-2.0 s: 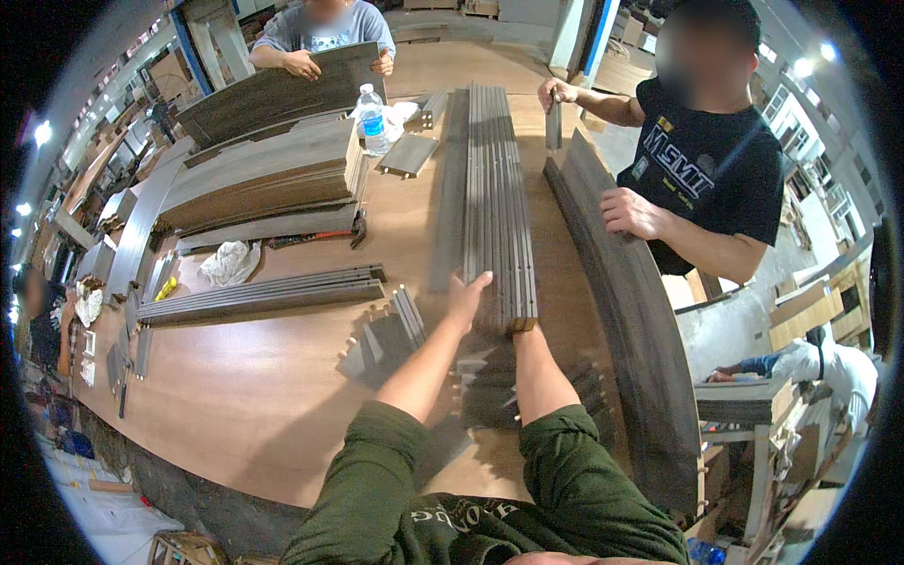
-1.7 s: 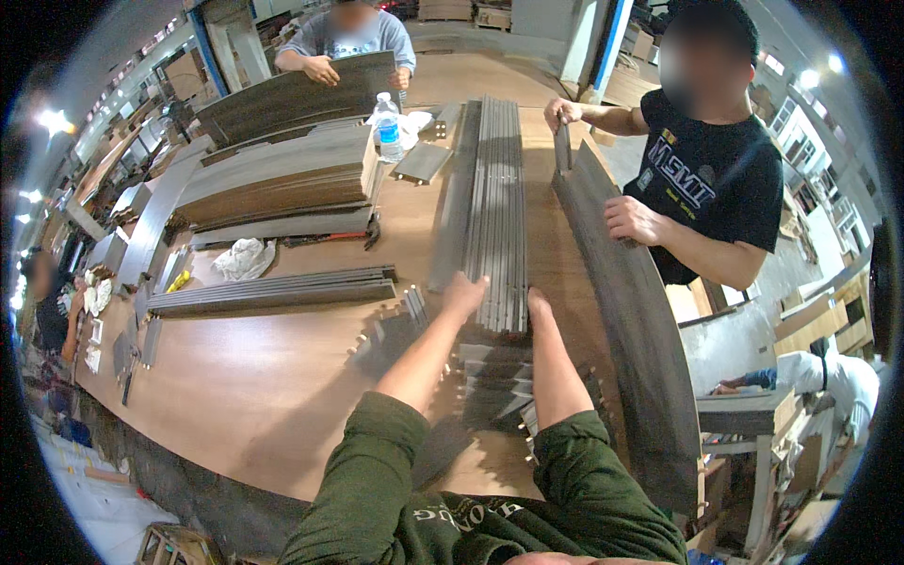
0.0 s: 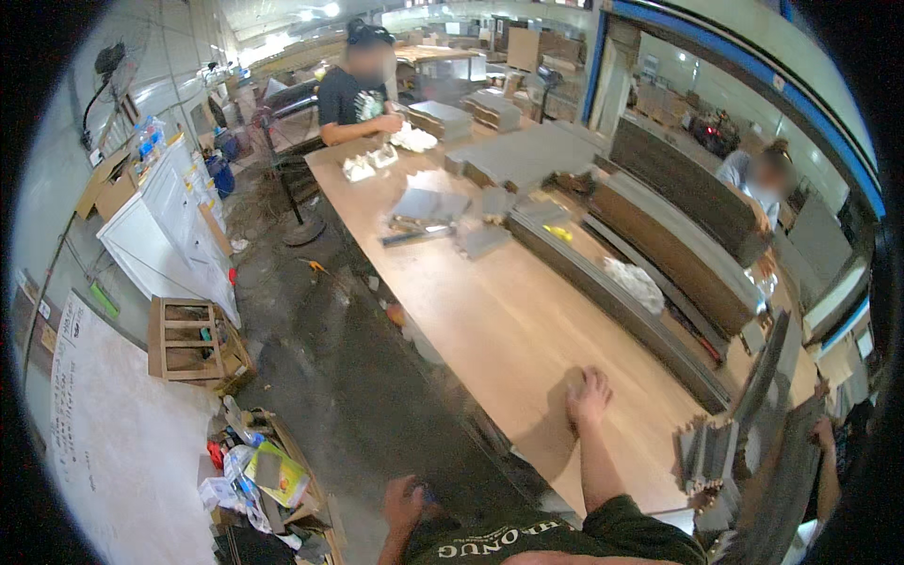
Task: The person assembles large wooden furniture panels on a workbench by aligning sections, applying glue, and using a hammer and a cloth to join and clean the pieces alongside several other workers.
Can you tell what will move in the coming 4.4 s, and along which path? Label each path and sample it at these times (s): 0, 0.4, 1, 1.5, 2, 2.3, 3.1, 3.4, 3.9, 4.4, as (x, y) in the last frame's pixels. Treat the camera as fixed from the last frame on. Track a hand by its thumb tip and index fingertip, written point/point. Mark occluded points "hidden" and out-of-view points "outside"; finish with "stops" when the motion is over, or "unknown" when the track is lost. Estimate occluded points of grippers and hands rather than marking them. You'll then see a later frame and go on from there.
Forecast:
bundle of long grey wooden strips: (516, 145) (516, 145) (516, 145) (515, 152) (513, 152) (518, 153) (491, 161) (457, 170) (390, 200) (344, 237)
left hand: (421, 490)/(412, 477) (354, 404)/(347, 391) (385, 240)/(387, 231) (475, 183)/(485, 166) (465, 176)/(473, 155) (480, 168)/(475, 147) (437, 181)/(437, 159) (389, 201)/(391, 175) (302, 262)/(308, 227) (241, 290)/(249, 270)
right hand: (571, 387)/(591, 371) (573, 374)/(592, 365) (450, 265)/(475, 255) (457, 266)/(483, 259) (456, 267)/(481, 262) (457, 272)/(481, 263) (464, 269)/(486, 262) (470, 264)/(492, 264) (346, 254)/(327, 257) (344, 253)/(340, 245)

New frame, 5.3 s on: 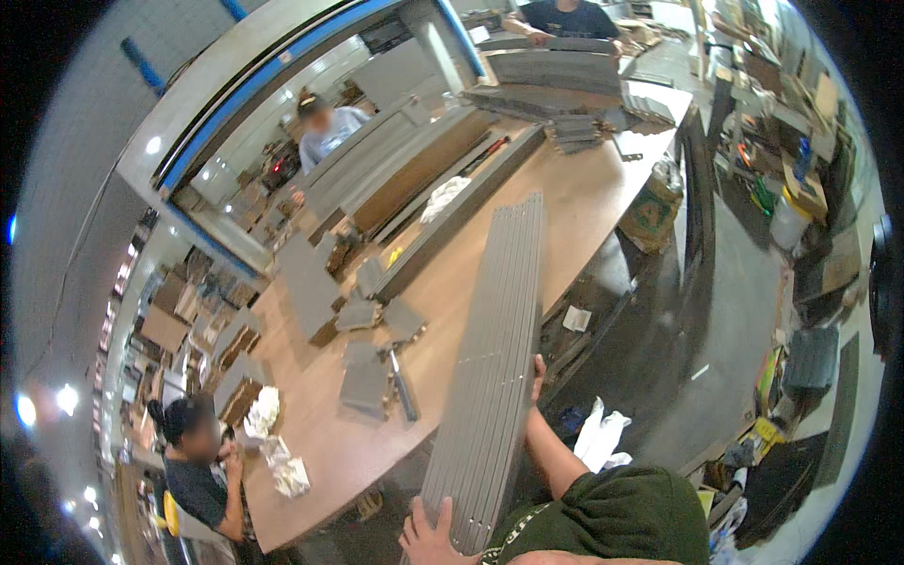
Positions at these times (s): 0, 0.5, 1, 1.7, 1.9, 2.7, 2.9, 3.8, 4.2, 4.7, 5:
bundle of long grey wooden strips: (494, 360) (535, 252) (528, 235) (520, 231) (518, 228) (508, 232) (502, 232) (507, 233) (503, 229) (485, 207) (473, 208)
small grey panel with dowels: (404, 321) (404, 321) (404, 321) (404, 321) (404, 321) (404, 321) (393, 334) (395, 377) stops
left hand: (461, 534)/(446, 499) (500, 428)/(474, 365) (513, 361)/(478, 313) (516, 332)/(486, 284) (499, 311)/(466, 275) (445, 317)/(432, 317) (436, 307)/(416, 311) (397, 305)/(394, 315) (421, 270)/(398, 269) (413, 285)/(394, 282) (403, 276)/(384, 275)
right hand: (542, 357)/(512, 347) (570, 268)/(545, 261) (563, 235)/(555, 234) (531, 246)/(546, 223) (524, 236)/(541, 216) (523, 244)/(536, 230) (513, 231)/(529, 221) (507, 236)/(523, 220) (501, 240)/(518, 221) (467, 256)/(492, 242) (446, 257)/(474, 240)

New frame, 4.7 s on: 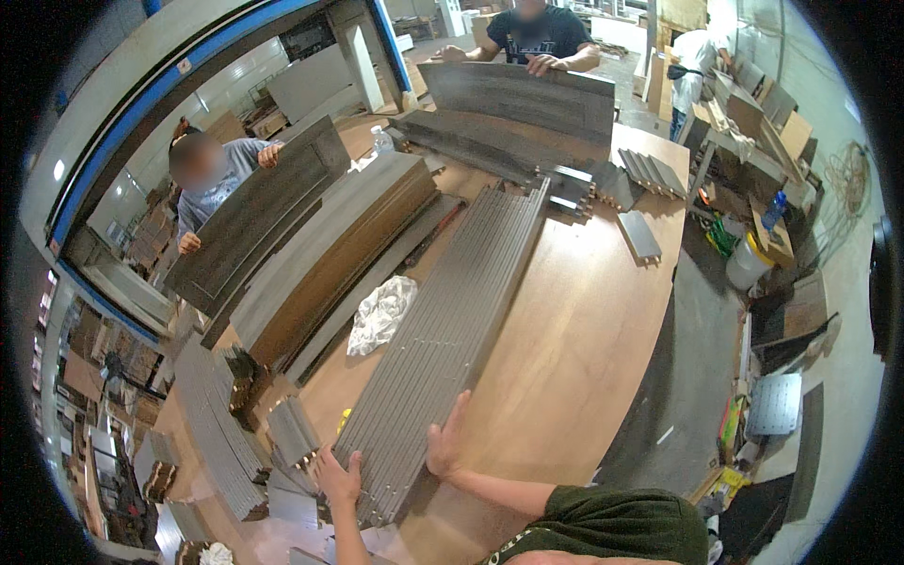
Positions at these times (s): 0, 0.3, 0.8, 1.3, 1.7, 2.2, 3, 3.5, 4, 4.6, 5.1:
bundle of long grey wooden strips: (449, 343) (428, 340) (430, 340) (436, 347) (458, 356) (452, 364) (438, 374) (422, 343) stops
narrow bundle of long grey wooden strips: (412, 332) (396, 327) (400, 323) (409, 328) (425, 345) (420, 350) (410, 358) (401, 320) (390, 324) stops
yellow-handled screwdriver: (345, 420) (345, 420) (345, 420) (345, 420) (345, 420) (345, 420) (265, 460) (295, 460) stops
left hand: (357, 454)/(327, 446) (337, 435)/(310, 428) (343, 431)/(315, 426) (338, 430)/(309, 431) (381, 443)/(353, 443) (319, 442)/(288, 430) (302, 490)/(291, 492) (336, 495)/(318, 495) (361, 475)/(319, 473) (297, 532)/(266, 531) (271, 493)/(249, 479)
right hand: (432, 427)/(464, 398) (399, 422)/(434, 392) (451, 356)/(476, 328) (402, 457)/(370, 418) (454, 469)/(407, 439) (453, 467)/(410, 438) (440, 460)/(394, 429) (395, 430)/(367, 387) (431, 473)/(427, 442) (420, 504)/(416, 477) (400, 527)/(397, 504)

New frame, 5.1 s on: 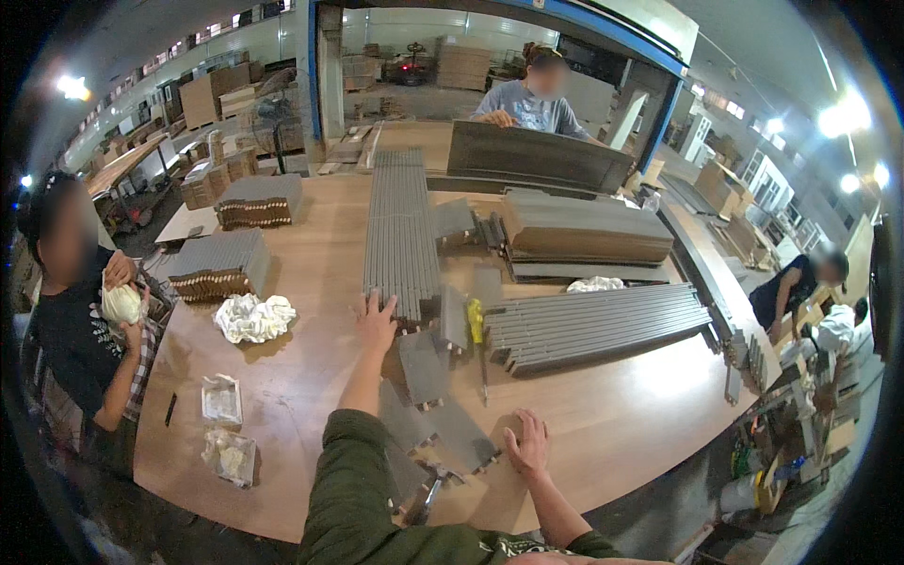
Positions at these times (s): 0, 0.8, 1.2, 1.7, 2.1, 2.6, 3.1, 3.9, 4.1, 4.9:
bundle of long grey wooden strips: (386, 233) (378, 221) (370, 230) (339, 308) (411, 527) (581, 540) (709, 425) (770, 376) (782, 381) (781, 347)
left hand: (395, 323)/(393, 296) (388, 303)/(365, 270) (365, 325)/(341, 289) (324, 459)/(288, 407) outside outside outside (808, 486)/(821, 458) (811, 504)/(827, 477) (839, 435)/(841, 421)
right hand: (507, 433)/(522, 414) (507, 438)/(522, 418) (503, 436)/(518, 418) (513, 418)/(508, 406) (423, 486)/(376, 509) (597, 503)/(532, 539) (728, 422)/(701, 441) (775, 348)/(761, 340) (779, 353)/(766, 343) (767, 321)/(760, 313)

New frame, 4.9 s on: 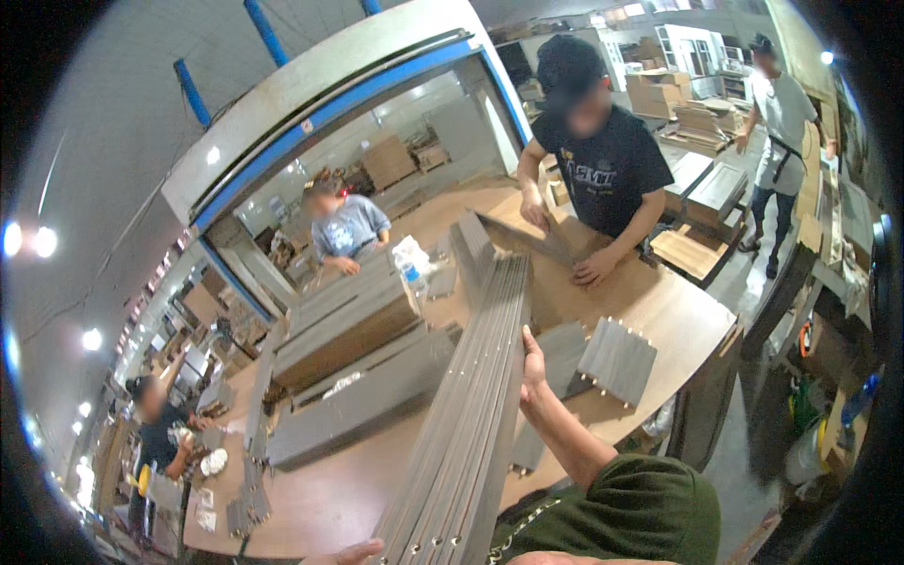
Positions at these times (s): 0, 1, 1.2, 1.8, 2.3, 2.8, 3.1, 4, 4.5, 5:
bundle of long grey wooden strips: (473, 395) (550, 337) (561, 320) (550, 311) (533, 287) (525, 256) (530, 250) (520, 266) stops
left hand: outside (557, 484)/(578, 444) (598, 450)/(637, 388) (542, 371)/(531, 341) (528, 323)/(540, 309) (523, 273)/(542, 271) (536, 280)/(543, 281) (547, 469)/(509, 451) (495, 519)/(470, 499) outside
right hand: (524, 327)/(496, 328) (586, 350)/(531, 364) (605, 338)/(557, 352) (586, 317)/(561, 327) (582, 302)/(566, 307) (549, 257)/(539, 274) (557, 264)/(551, 276) (548, 430)/(514, 400) (523, 487)/(505, 455) (497, 468)/(497, 442)

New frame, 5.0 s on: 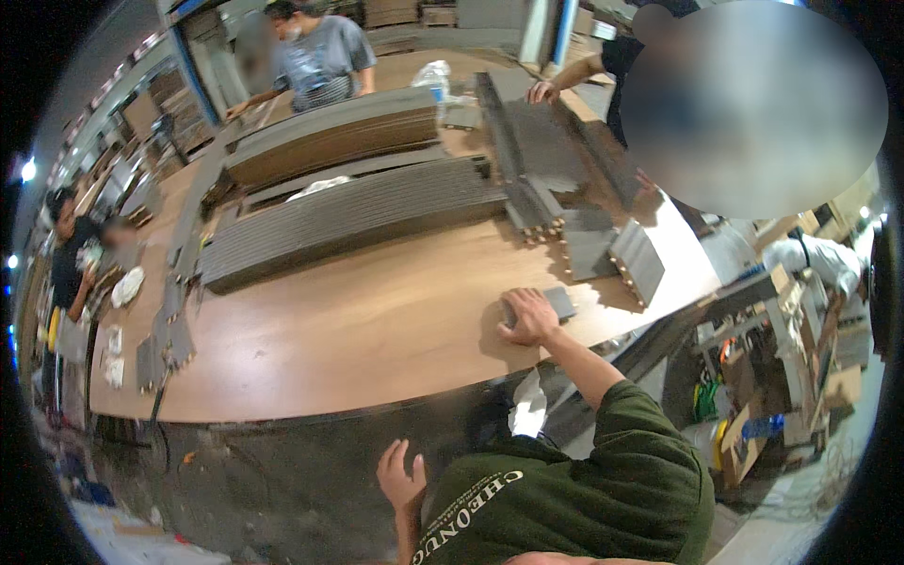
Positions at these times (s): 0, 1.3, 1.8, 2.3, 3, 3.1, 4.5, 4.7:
small grey panel with dowels: (540, 307) (267, 393) (255, 393) (301, 299) (432, 219) (440, 212) (430, 258) (432, 254)
single long grey wooden strip: hidden hidden (351, 256) (344, 284) (370, 285) (374, 283) (407, 289) (409, 288)
left hand: (421, 459)/(404, 444) (257, 396)/(285, 386) (245, 384)/(267, 375) (302, 310)/(315, 310) (428, 234)/(429, 227) (437, 226)/(438, 223) (425, 277)/(428, 255) (427, 271)/(434, 250)
right hand: (502, 324)/(505, 295) (434, 269)/(461, 251) (490, 217)/(521, 216) (456, 272)/(481, 262) (458, 286)/(474, 274) (460, 284)/(476, 272) (455, 292)/(466, 279) (456, 290)/(465, 278)

